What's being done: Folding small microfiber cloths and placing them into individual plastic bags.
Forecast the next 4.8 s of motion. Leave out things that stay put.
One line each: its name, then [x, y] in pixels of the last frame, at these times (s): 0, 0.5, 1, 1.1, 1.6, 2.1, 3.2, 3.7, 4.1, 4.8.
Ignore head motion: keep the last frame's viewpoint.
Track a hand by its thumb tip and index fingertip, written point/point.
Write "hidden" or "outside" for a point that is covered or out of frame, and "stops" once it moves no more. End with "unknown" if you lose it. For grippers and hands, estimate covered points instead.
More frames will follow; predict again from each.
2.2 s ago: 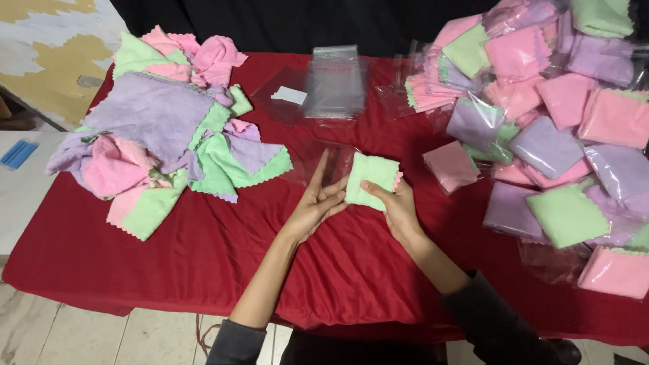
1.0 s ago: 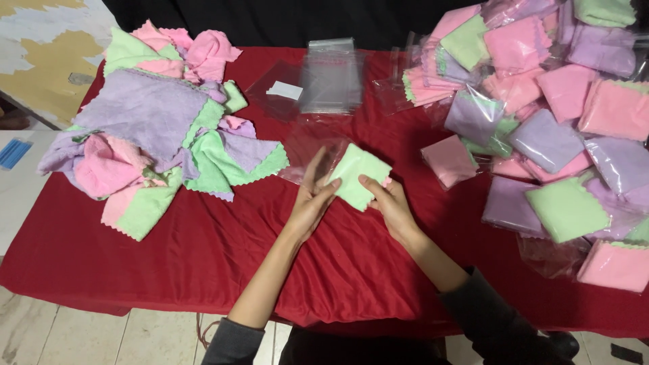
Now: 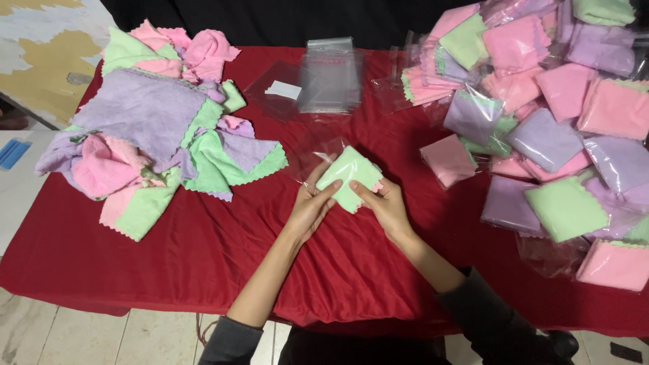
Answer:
green and pink cloth: [350, 179] [334, 172] [326, 181] [319, 184] [321, 172] [301, 177] [332, 181] [319, 162] [393, 148] [638, 133]
clear plastic bag: [324, 159] [311, 153] [314, 164] [311, 164] [316, 161] [306, 178] [345, 181] [324, 151] [386, 132] [641, 117]
left hand: [341, 182]/[334, 160] [331, 175]/[321, 151] [272, 163]/[321, 150] [271, 163]/[319, 147] [291, 161]/[332, 158] [258, 150]/[303, 142] [323, 177]/[319, 161] [308, 176]/[297, 164] [317, 179]/[315, 164] [304, 171]/[302, 161]
right hand: [347, 183]/[351, 176] [360, 178]/[373, 162] [341, 203]/[334, 196] [334, 210]/[326, 202] [318, 234]/[315, 189] [317, 247]/[308, 202] [362, 180]/[358, 168] [370, 165]/[366, 155] [416, 159]/[421, 149] outside

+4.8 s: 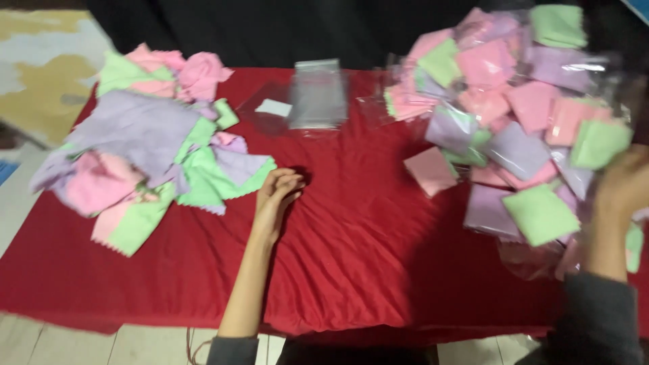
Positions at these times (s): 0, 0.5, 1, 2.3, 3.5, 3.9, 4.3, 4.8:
green and pink cloth: [599, 144] [586, 146] stops
clear plastic bag: [602, 130] hidden hidden [590, 136] stops
lavender and green cloth: [142, 130] [142, 130] [141, 122] [248, 121] [339, 186] [342, 186] [361, 184] [369, 183]
left hand: [294, 182]/[292, 172] [284, 176]/[283, 165] [185, 146]/[170, 139] [274, 104]/[280, 100] [283, 205]/[274, 187] [286, 186]/[282, 186] [329, 179]/[325, 179] [368, 184]/[356, 181]
right hand: [641, 150]/[629, 154] [351, 213]/[341, 203] [343, 220]/[335, 209] [348, 205]/[345, 191] [391, 197]/[403, 170] [401, 181]/[409, 166] [401, 181]/[407, 165] [399, 187]/[404, 173]

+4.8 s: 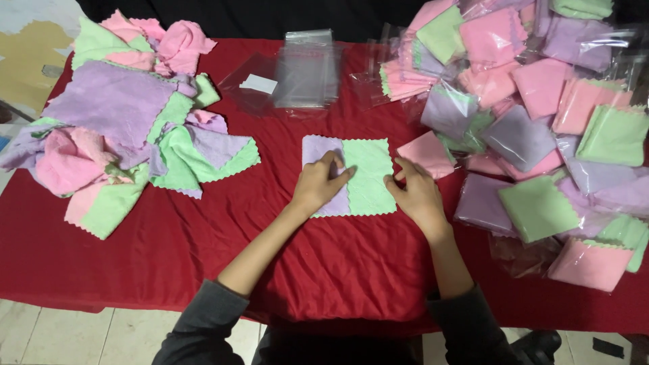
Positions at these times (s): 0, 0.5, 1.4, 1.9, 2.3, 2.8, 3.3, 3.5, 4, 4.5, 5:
lavender and green cloth: [348, 176] [344, 177] [318, 176] [315, 175] [319, 173] stops
left hand: [353, 174]/[342, 170] [333, 201]/[318, 157] [287, 165]/[292, 149] [304, 182]/[310, 177] [289, 196]/[308, 179] [305, 184]/[305, 187] [306, 173]/[301, 187] [304, 171]/[299, 185] [305, 173]/[297, 171] [296, 138]/[299, 134] [313, 98]/[316, 87]
right hand: [387, 178]/[395, 162] [382, 176]/[391, 168] [313, 177]/[310, 169] [353, 196]/[334, 181] [346, 189]/[336, 181] [349, 175]/[345, 183] [347, 175]/[348, 176] [348, 175]/[350, 175] [348, 176]/[354, 163] [379, 163]/[373, 158] [381, 164]/[375, 154]

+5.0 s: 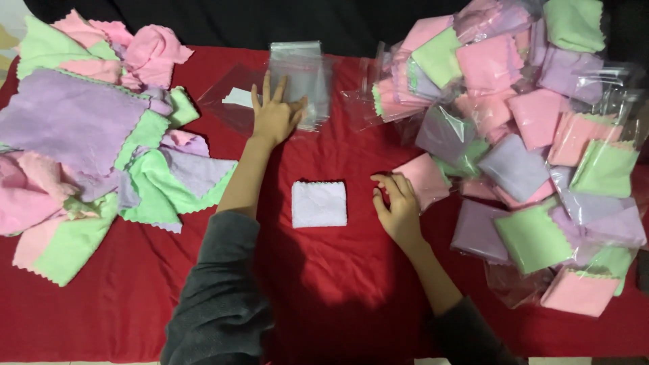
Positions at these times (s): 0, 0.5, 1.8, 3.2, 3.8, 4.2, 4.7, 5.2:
clear plastic bag: [302, 91] [304, 102] [293, 116] [322, 206] [320, 209] [342, 192] [281, 169] [267, 156]
left hand: [303, 114]/[306, 102] [286, 88]/[294, 84] [307, 117]/[316, 120] [295, 199]/[300, 196] [313, 215]/[313, 202] [325, 254]/[323, 188] [269, 187]/[284, 171] [252, 182]/[268, 165]
right hand: [378, 190]/[373, 179] [373, 189]/[371, 178] [364, 192]/[371, 165] [362, 199]/[364, 190] [354, 208]/[352, 188] [376, 193]/[374, 193] [373, 192]/[363, 182] [335, 208]/[344, 187]

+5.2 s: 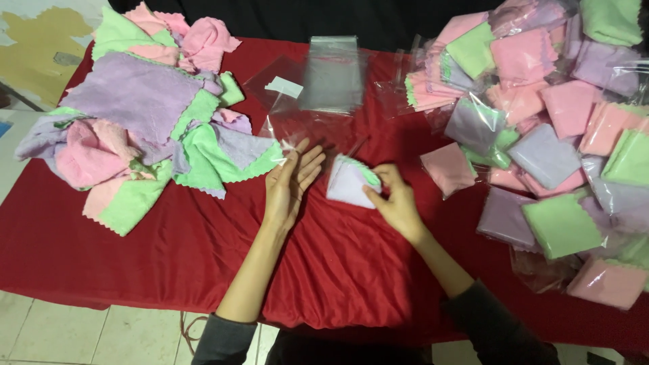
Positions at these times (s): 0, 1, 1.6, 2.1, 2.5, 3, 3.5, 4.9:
lavender and green cloth: [353, 182] [371, 206] [374, 202] [382, 194] [384, 191] [374, 189] [350, 175] [345, 175]
clear plastic bag: [309, 132] [332, 153] [334, 157] [327, 162] [335, 165] [340, 164] [322, 160] [342, 163]
left hand: [295, 154]/[308, 141] [318, 164]/[332, 152] [340, 188]/[344, 175] [353, 194]/[349, 156] [359, 198]/[349, 155] [359, 194]/[346, 151] [333, 179]/[326, 149] [303, 162]/[339, 155]
right hand: [364, 190]/[373, 170] [370, 200]/[375, 181] [368, 195]/[370, 183] [375, 184]/[381, 174] [367, 192]/[385, 171] [380, 186]/[378, 189] [376, 197]/[361, 179] [337, 226]/[340, 181]

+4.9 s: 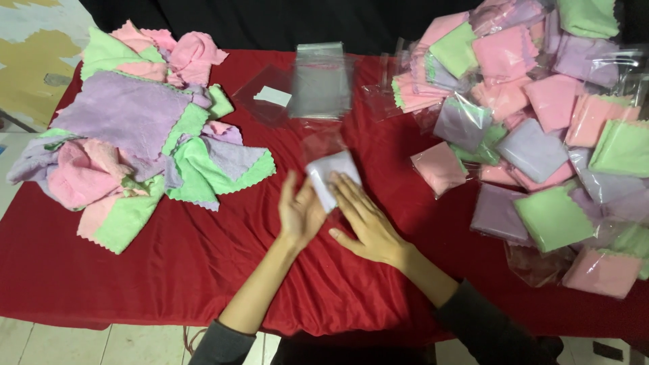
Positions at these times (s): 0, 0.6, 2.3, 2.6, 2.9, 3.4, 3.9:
lavender and green cloth: [334, 179] [326, 180] [555, 18] [549, 7] stops
clear plastic bag: [330, 168] [332, 184] [564, 16] [552, 5] stops
mint green and purple cloth: [218, 169] [218, 169] [218, 169] [218, 169] [218, 169] [227, 169] [284, 184]
left hand: [291, 169]/[327, 160] [302, 169]/[338, 165] [314, 184]/[316, 174] [310, 180]/[312, 171] [277, 175]/[280, 163] [206, 158]/[212, 151] [335, 171]/[337, 166]
right hand: [328, 231]/[328, 186] [328, 231]/[322, 195] [588, 46]/[599, 47] [468, 104]/[501, 116] [383, 183]/[378, 172] [375, 191]/[369, 178] [360, 203]/[369, 168]

